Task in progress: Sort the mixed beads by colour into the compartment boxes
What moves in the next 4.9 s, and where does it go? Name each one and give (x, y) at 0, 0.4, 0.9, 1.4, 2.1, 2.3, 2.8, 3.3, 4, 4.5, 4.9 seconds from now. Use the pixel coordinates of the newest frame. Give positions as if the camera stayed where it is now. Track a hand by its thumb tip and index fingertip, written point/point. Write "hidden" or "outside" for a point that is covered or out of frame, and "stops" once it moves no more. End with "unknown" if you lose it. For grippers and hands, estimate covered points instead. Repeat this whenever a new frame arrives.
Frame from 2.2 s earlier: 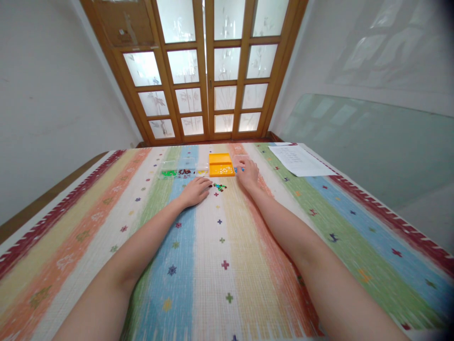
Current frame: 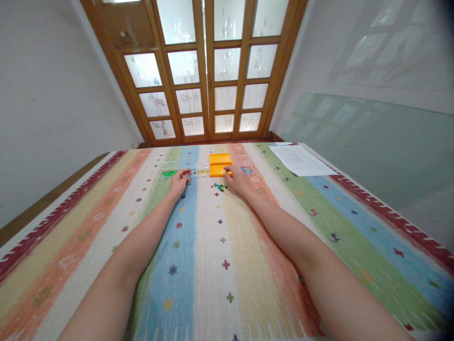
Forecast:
left hand: (188, 175)/(191, 171) (189, 176)/(191, 169) (207, 190)/(213, 187) (209, 191)/(215, 190) (196, 182)/(197, 173) (196, 183)/(197, 174) (200, 185)/(202, 175) (208, 191)/(213, 185) (207, 190)/(212, 185) (199, 184)/(202, 183) (207, 188)/(209, 184)
right hand: (227, 174)/(224, 170) (227, 174)/(223, 170) (227, 174)/(223, 170) (226, 174)/(223, 171) (226, 174)/(223, 172) (226, 174)/(223, 172) (226, 175)/(222, 174) (219, 188)/(216, 187) (214, 188)/(217, 186) (209, 186)/(209, 185) (214, 185)/(212, 184)

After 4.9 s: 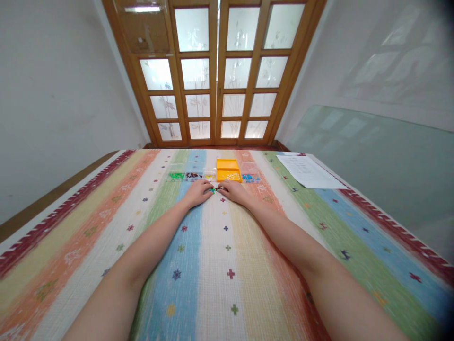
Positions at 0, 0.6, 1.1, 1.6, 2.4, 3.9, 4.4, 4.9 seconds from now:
green bead: hidden (210, 191) (210, 191) (210, 191) (211, 191) hidden (173, 172) (169, 172)
left hand: (212, 193)/(215, 189) (207, 191)/(210, 190) (206, 190)/(209, 191) (205, 190)/(207, 191) (209, 192)/(213, 191) (199, 180)/(201, 179) (172, 170)/(175, 170) (168, 168)/(169, 171)
right hand: (219, 191)/(218, 190) (225, 190)/(224, 191) (225, 188)/(221, 189) (228, 187)/(224, 188) (226, 188)/(222, 189) (214, 197)/(208, 198) (215, 196)/(210, 197) (217, 192)/(211, 191)

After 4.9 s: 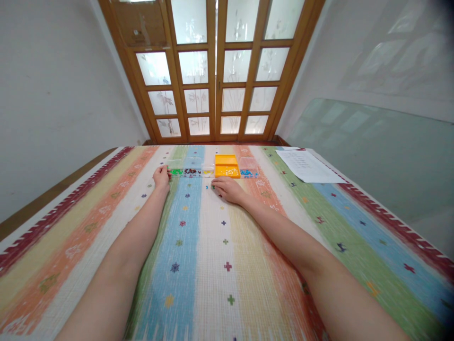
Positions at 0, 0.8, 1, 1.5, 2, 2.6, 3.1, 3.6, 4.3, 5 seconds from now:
green bead: hidden (213, 187) (213, 187) (213, 187) (213, 187) (210, 185) (194, 174) (176, 168) (175, 168) hidden
left hand: (166, 164)/(168, 167) (173, 171)/(174, 166) (174, 171)/(176, 167) (184, 172)/(186, 170) (211, 190)/(216, 187) (209, 190)/(212, 191) (194, 176)/(196, 175) (175, 170)/(177, 167) (173, 171)/(176, 167) (198, 180)/(201, 180)
right hand: (215, 188)/(210, 187) (258, 164)/(253, 165) (262, 163)/(255, 166) (258, 163)/(251, 167) (245, 167)/(241, 171) (233, 171)/(232, 175) (212, 190)/(207, 189) (211, 194)/(206, 193) (213, 193)/(209, 193) (224, 178)/(219, 177)

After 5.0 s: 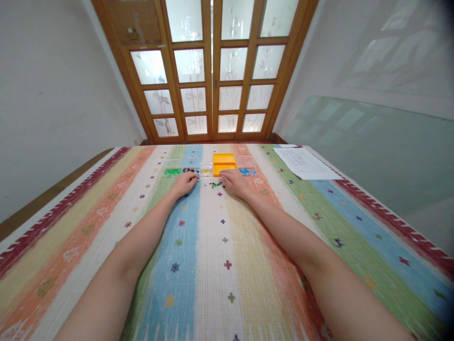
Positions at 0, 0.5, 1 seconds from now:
left hand: (196, 179)/(199, 179) (209, 189)/(215, 187) (210, 190)/(216, 188)

